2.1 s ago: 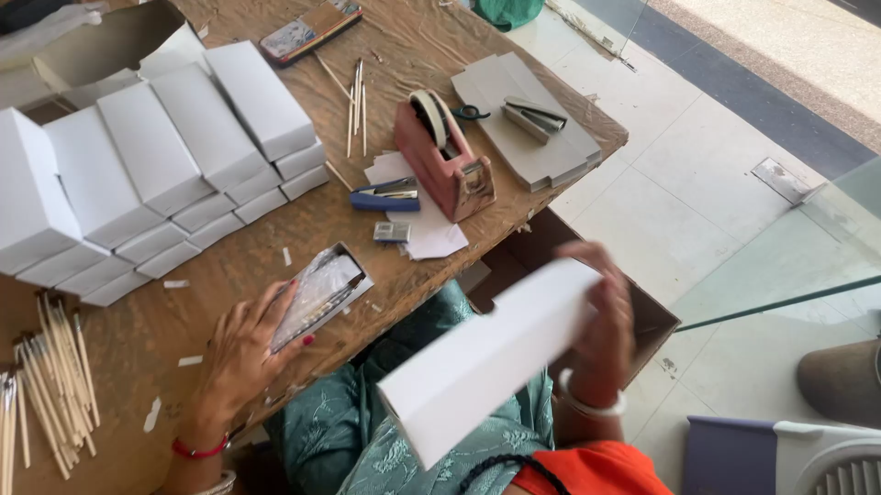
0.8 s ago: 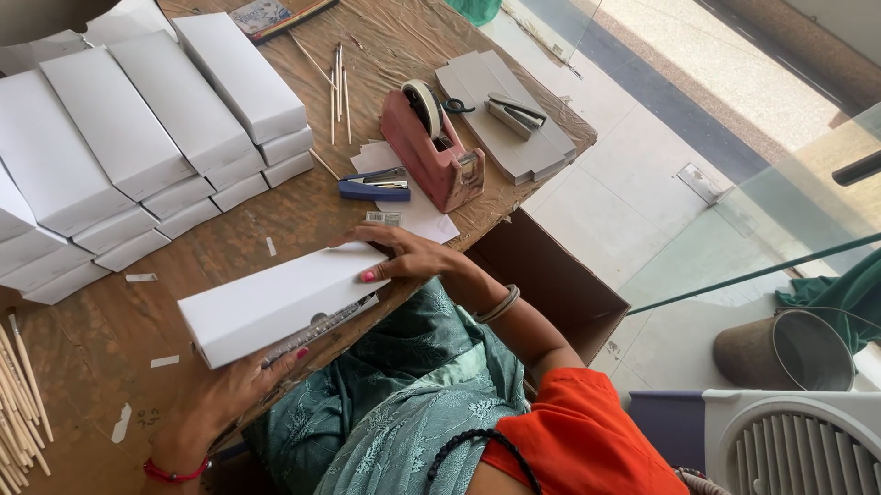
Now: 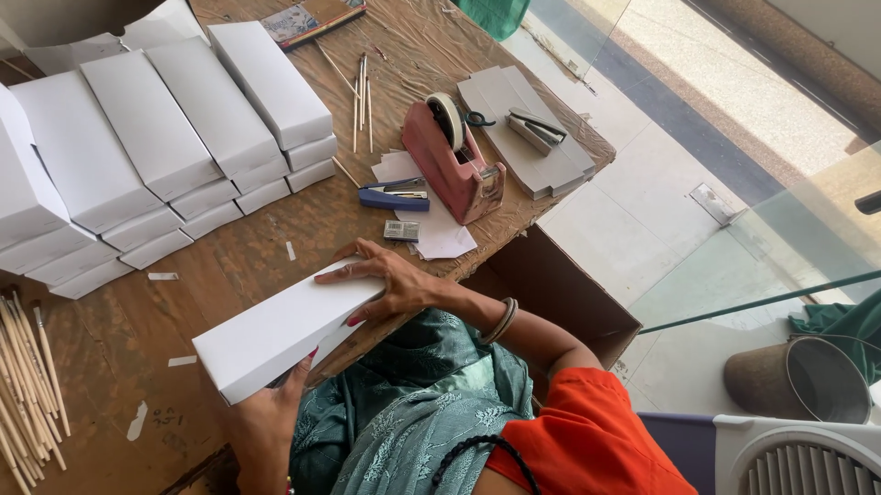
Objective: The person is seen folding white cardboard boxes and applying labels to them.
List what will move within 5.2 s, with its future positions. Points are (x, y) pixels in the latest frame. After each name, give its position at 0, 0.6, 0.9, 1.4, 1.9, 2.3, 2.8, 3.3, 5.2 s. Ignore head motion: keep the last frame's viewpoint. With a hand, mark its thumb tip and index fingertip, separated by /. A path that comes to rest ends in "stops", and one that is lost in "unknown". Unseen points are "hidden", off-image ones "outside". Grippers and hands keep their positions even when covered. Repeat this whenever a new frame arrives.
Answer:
white cardboard box (lid): (289, 330) (313, 322) (317, 320) (321, 321) (318, 300) (328, 297) (338, 293) (330, 298) (225, 322)
left hand: (310, 355)/(261, 352) (261, 414)/(263, 396) (252, 368)/(238, 342) (301, 376)/(291, 297) (300, 334)/(288, 307) (301, 330)/(301, 319) (313, 328)/(312, 313) (302, 333)/(302, 318) (242, 339)/(231, 327)
right hand: (355, 328)/(320, 281) (301, 392)/(238, 356) (298, 392)/(251, 352) (341, 339)/(300, 294) (335, 330)/(300, 291) (448, 216)/(443, 211) (486, 153)/(484, 161) (492, 183)/(497, 186) (508, 155)/(508, 153)

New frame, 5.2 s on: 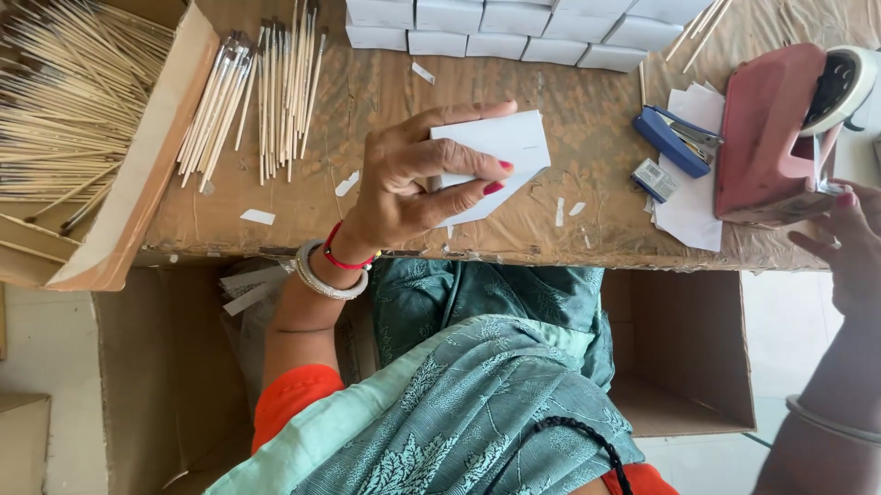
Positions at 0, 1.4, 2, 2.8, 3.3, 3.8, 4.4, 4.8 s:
white cardboard box (lid): (489, 162) (477, 226) (421, 128) (509, 185) (502, 193) (511, 185) (504, 179) (459, 156)
left hand: (486, 188)/(493, 172) (478, 264)/(464, 235) (439, 209)/(369, 99) (474, 207)/(475, 196) (469, 214)/(463, 200) (466, 204)/(461, 171) (457, 205)/(491, 195) (410, 200)/(372, 123)
right hand: (842, 189)/(836, 185) (612, 230)/(495, 258) (630, 193)/(646, 171) (858, 173)/(833, 188) (835, 229)/(829, 218) (558, 201)/(498, 213) (567, 229)/(532, 222) (531, 215)/(534, 168)

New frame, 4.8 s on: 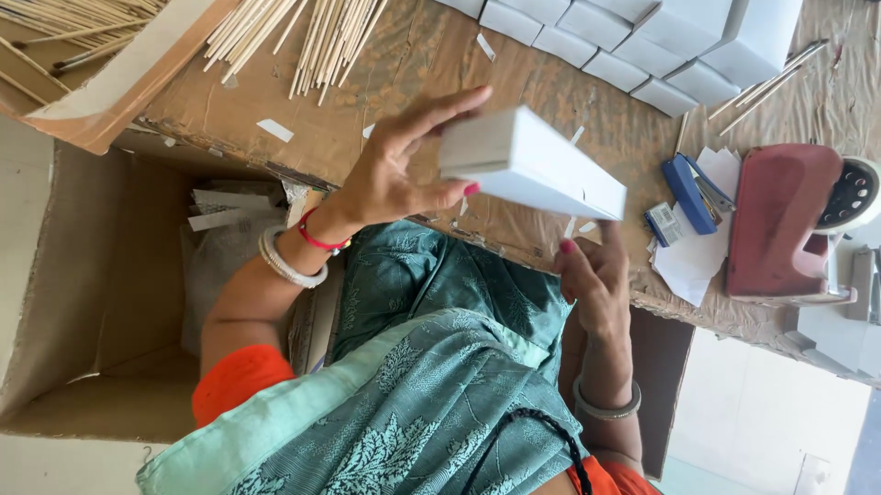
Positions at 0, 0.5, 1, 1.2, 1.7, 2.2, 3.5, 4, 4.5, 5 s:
white cardboard box (lid): (530, 165) (566, 162) (572, 158) (565, 159) (563, 188) (549, 250) outside outside stops
bunch of wooden paintbrushes: (296, 39) (296, 39) (296, 39) (296, 39) (296, 39) (296, 39) (296, 39) (296, 39) (248, 3) (245, 12)
left hand: (475, 194)/(476, 106) (577, 183)/(579, 172) (580, 176)/(581, 166) (572, 173)/(577, 158) (541, 213)/(549, 207) (537, 282)/(553, 268) outside outside outside outside

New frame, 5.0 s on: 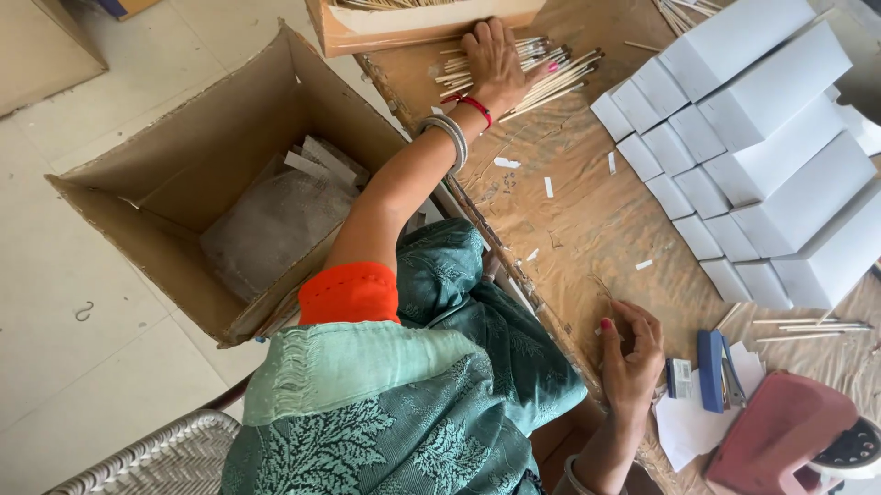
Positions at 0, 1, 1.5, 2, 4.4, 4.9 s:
bunch of wooden paintbrushes: (523, 76) (587, 22) outside hidden hidden hidden
large carton with bubble wrap: (241, 186) (241, 186) (241, 186) (241, 186) (338, 303) (296, 313)
left hand: (554, 62)/(500, 43) (600, 61)/(599, 33) outside (515, 156)/(490, 150) (397, 407)/(397, 407) (404, 417)/(403, 412)
right hand: (607, 322)/(617, 304) (617, 331)/(629, 316) (624, 333)/(636, 321) (641, 330)/(644, 319) unknown

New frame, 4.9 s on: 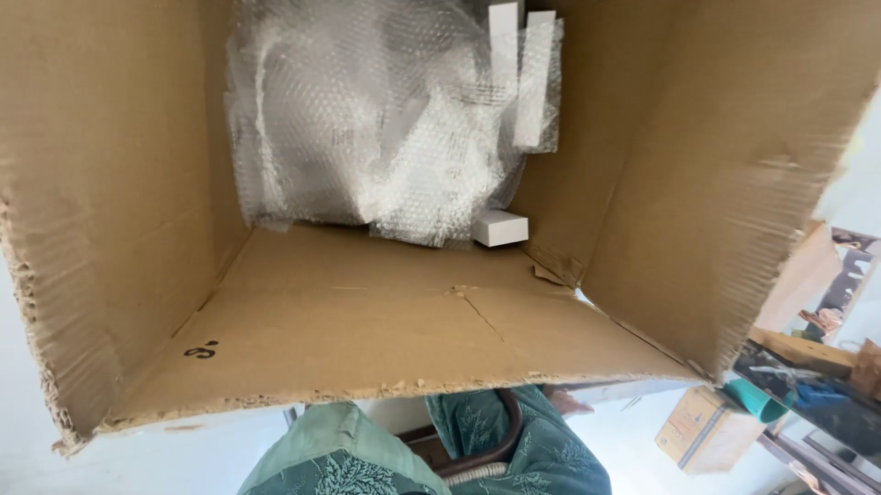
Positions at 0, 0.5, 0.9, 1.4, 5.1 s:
large carton with bubble wrap: (392, 193) outside stops
left hand: (387, 329)/(386, 322) (466, 350)/(478, 342) outside outside outside

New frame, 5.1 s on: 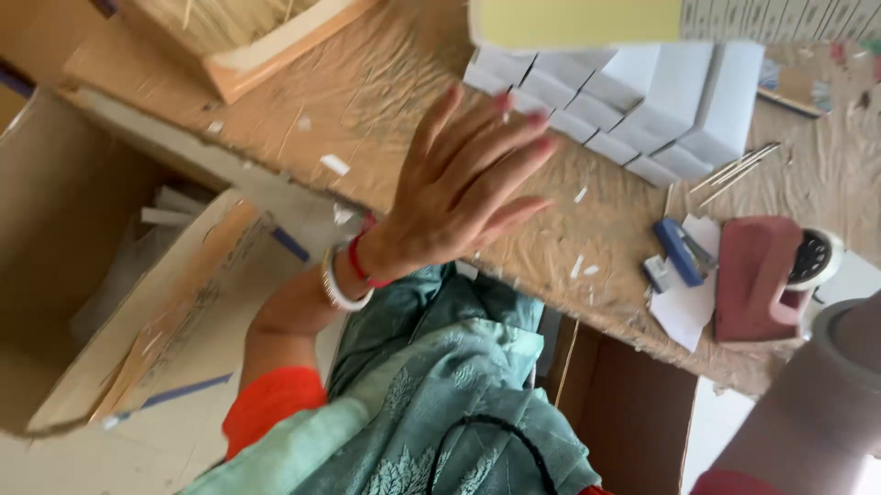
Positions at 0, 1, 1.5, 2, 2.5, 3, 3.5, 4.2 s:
small printed label: hidden (500, 162) (527, 172) (506, 113) (506, 111) (508, 100) stops
small printed label: hidden hidden (497, 180) (487, 154) (476, 179) (483, 176) (479, 179) (491, 148)
left hand: (540, 203)/(538, 147) (495, 158)/(495, 156) (473, 161)/(468, 152) (459, 146)/(456, 139) (443, 164)/(442, 155) (453, 163)/(452, 151) (452, 165)/(450, 152) (484, 143)/(474, 139)

